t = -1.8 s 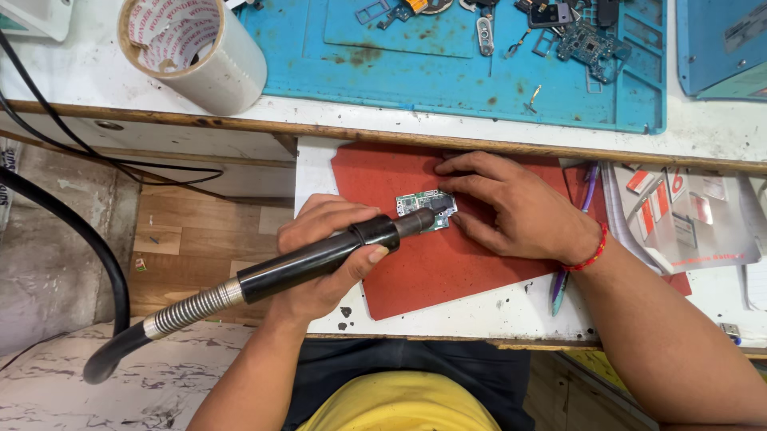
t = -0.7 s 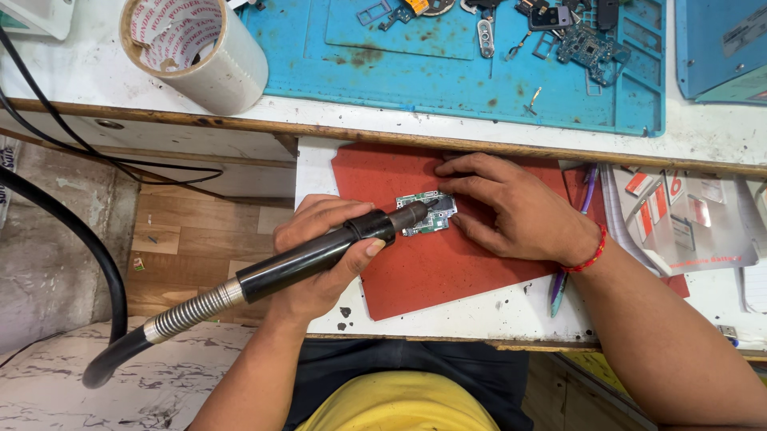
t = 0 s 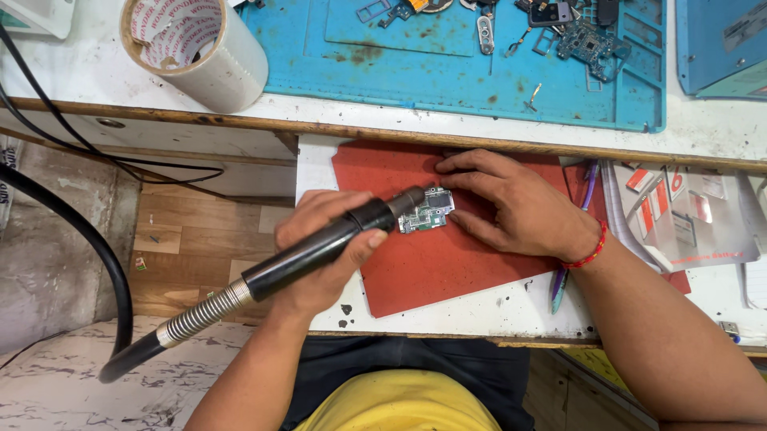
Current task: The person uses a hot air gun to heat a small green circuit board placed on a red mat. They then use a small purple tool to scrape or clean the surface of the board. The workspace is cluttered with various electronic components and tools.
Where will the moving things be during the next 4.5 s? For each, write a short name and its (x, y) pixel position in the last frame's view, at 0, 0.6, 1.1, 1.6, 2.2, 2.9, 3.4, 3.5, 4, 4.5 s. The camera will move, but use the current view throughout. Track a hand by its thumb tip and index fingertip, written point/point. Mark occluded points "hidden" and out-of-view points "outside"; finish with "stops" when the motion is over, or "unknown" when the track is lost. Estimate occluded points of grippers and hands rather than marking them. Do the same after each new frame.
black hot air gun: (306, 256) (318, 268) (309, 261) (305, 252) (307, 264) (295, 252) (285, 252) (303, 268) (305, 267) (314, 264)
small green circuit board: (425, 211) (425, 207) (423, 211) (425, 213) (425, 208) (427, 211) (429, 211) (429, 207) (440, 212) (443, 211)
left hand: (385, 235)/(372, 204) (399, 259)/(385, 217) (391, 251)/(380, 211) (384, 231)/(373, 205) (391, 251)/(381, 222) (369, 232)/(359, 208) (357, 230)/(351, 206) (379, 246)/(366, 212) (388, 256)/(373, 215) (398, 271)/(389, 227)
right hand: (459, 219)/(441, 179) (459, 219)/(441, 183) (459, 220)/(442, 185) (459, 218)/(444, 184) (462, 216)/(446, 184) (462, 216)/(445, 185) (466, 217)/(450, 184) (466, 216)/(451, 183) (473, 233)/(452, 185) (478, 224)/(454, 191)

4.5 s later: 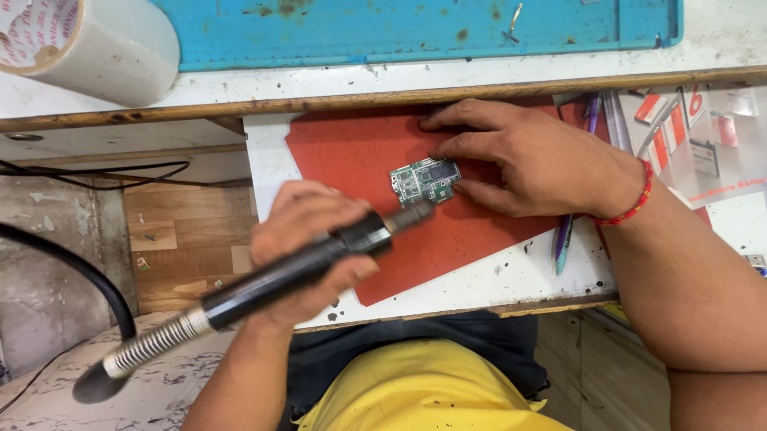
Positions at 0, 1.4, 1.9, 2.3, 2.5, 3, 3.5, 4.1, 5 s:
black hot air gun: (278, 278) (261, 278) (238, 275) (254, 287) (251, 288) (256, 291) (255, 279) (250, 276) (237, 256)
small green circuit board: (424, 181) (415, 172) (414, 169) (413, 163) (410, 166) (412, 170) (411, 171) (410, 167) (396, 162)
left hand: (378, 268)/(360, 216) (352, 246)/(341, 210) (321, 229)/(306, 200) (343, 250)/(325, 211) (345, 260)/(333, 217) (347, 263)/(337, 220) (346, 239)/(326, 200) (336, 246)/(325, 208) (317, 215)/(304, 187)
right hand: (467, 188)/(434, 155) (443, 192)/(414, 144) (441, 189)/(412, 141) (437, 186)/(413, 136) (437, 189)/(412, 139) (445, 188)/(411, 142) (450, 183)/(410, 137) (449, 181)/(410, 133) (436, 167)/(413, 128)

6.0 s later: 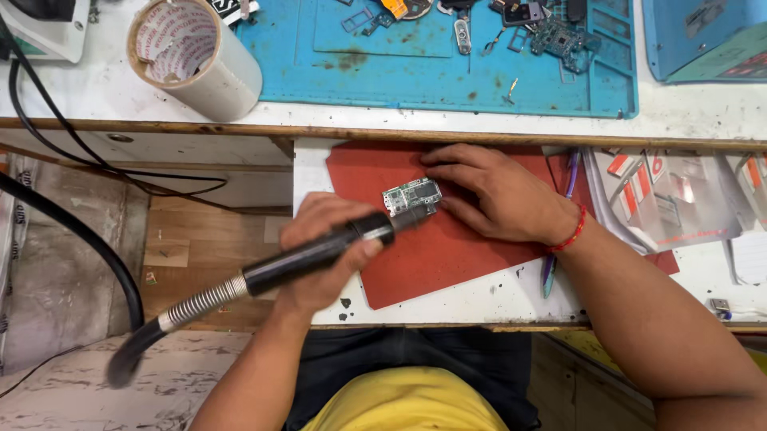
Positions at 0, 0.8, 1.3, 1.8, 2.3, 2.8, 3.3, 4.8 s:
black hot air gun: (306, 259) (292, 246) (294, 244) (292, 247) (297, 254) (305, 258) (312, 263) (301, 253)
small green circuit board: (412, 198) (414, 200) (426, 201) (425, 203) (429, 200) (434, 196) (433, 198) (419, 210)
left hand: (370, 233)/(360, 210) (367, 224)/(353, 199) (372, 228)/(358, 204) (365, 226)/(353, 199) (362, 227)/(351, 203) (375, 236)/(363, 209) (387, 248)/(374, 213) (374, 234)/(361, 206)
right hand: (445, 204)/(428, 173) (446, 202)/(431, 174) (452, 218)/(435, 175) (450, 219)/(432, 180) (451, 216)/(434, 175) (457, 213)/(436, 172) (458, 214)/(434, 172) (451, 215)/(434, 183)

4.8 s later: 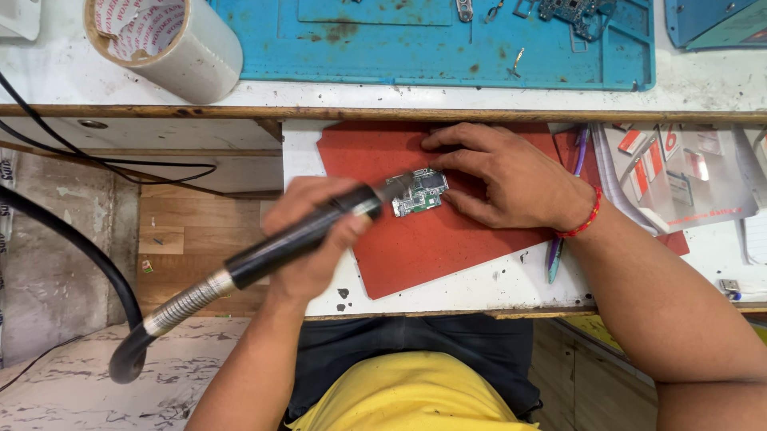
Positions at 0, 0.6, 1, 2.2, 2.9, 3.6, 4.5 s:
small green circuit board: (417, 192) (424, 186) (427, 188) (429, 180) (424, 182) (417, 187) (414, 187)

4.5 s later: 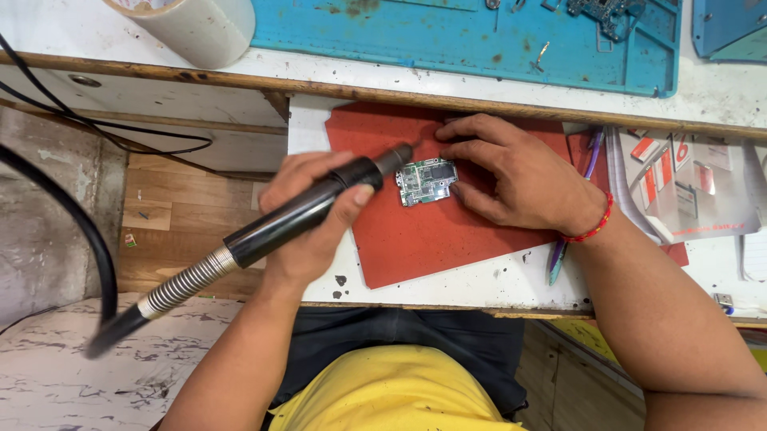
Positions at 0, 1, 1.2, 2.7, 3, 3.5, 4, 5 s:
black hot air gun: (288, 220) (284, 220) (280, 216) (286, 219) (293, 225) (300, 236) stops
left hand: (377, 206)/(363, 179) (373, 204)/(357, 171) (366, 203)/(356, 174) (374, 206)/(362, 178) (375, 206)/(360, 171) (381, 220)/(370, 186) (383, 228)/(376, 190) (385, 219)/(371, 182)

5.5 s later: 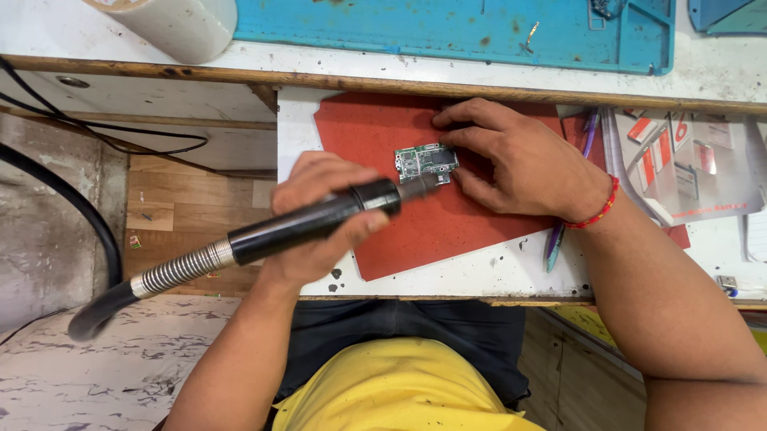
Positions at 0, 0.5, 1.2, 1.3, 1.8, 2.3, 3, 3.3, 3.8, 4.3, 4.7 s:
black hot air gun: (298, 225) (293, 218) (286, 220) (289, 217) (289, 223) (305, 223) (282, 216) (286, 224) (275, 224) (271, 216) (281, 224)
small green circuit board: (427, 164) (427, 169) (424, 171) (423, 164) (420, 165) (437, 172) (429, 178) (421, 181) (410, 175) (425, 183) (429, 171)
left hand: (383, 212)/(367, 174) (380, 208)/(367, 173) (376, 212)/(365, 172) (373, 208)/(361, 170) (365, 207)/(356, 175) (382, 211)/(371, 178) (359, 206)/(349, 171) (363, 214)/(351, 178) (345, 212)/(337, 182) (349, 202)/(343, 174) (361, 206)/(355, 177)
right hand: (460, 173)/(441, 140) (463, 172)/(442, 138) (459, 175)/(439, 140) (459, 172)/(440, 139) (457, 172)/(438, 140) (468, 188)/(459, 146) (460, 186)/(457, 144) (459, 186)/(453, 145) (442, 190)/(443, 149) (452, 190)/(458, 153) (461, 178)/(467, 138)

